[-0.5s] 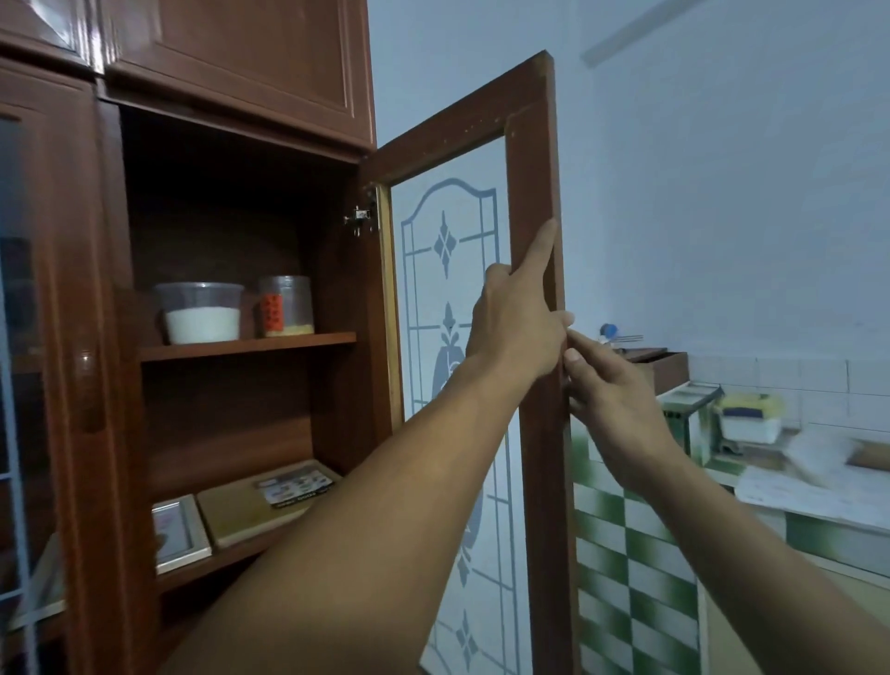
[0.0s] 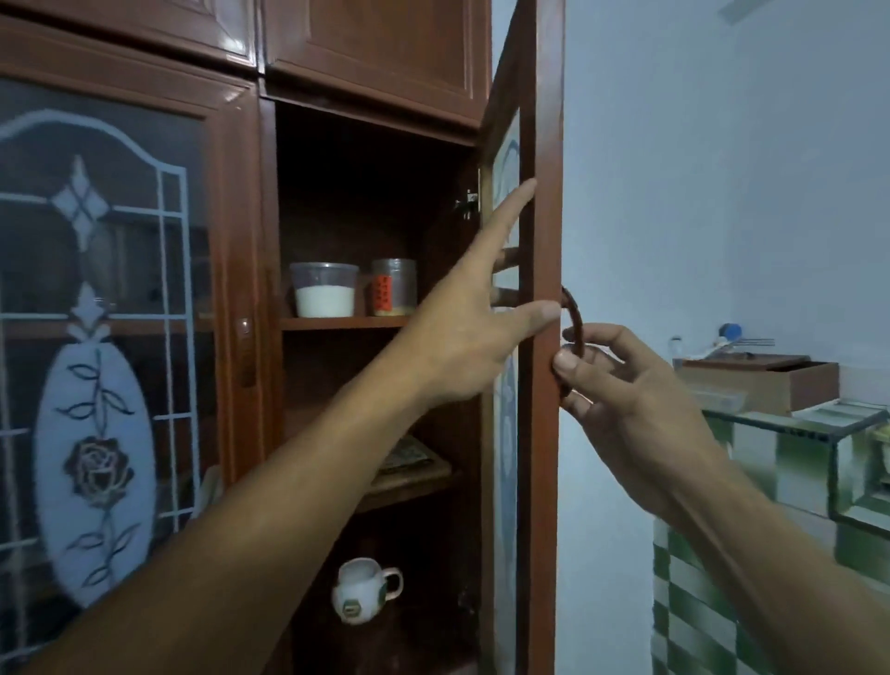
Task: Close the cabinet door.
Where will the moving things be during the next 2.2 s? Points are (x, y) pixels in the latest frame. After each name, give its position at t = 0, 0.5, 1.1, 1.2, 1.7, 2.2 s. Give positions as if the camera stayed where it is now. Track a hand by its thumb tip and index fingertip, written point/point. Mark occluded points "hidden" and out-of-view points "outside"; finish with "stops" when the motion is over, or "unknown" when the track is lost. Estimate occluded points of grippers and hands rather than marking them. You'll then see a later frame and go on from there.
wooden cabinet door with rose-patterned glass: (512, 404) (422, 408) (395, 398) (396, 397) (389, 398) (388, 398)
left hand: (555, 306)/(534, 180) (329, 318)/(314, 218) (237, 333)/(231, 320) (238, 336)/(242, 330) (240, 339)/(240, 337) (239, 338)/(239, 340)
right hand: (557, 355)/(552, 333) (375, 343)/(361, 339) (298, 340)/(294, 333) (294, 340)/(291, 332) (289, 337)/(286, 336) (290, 340)/(282, 342)

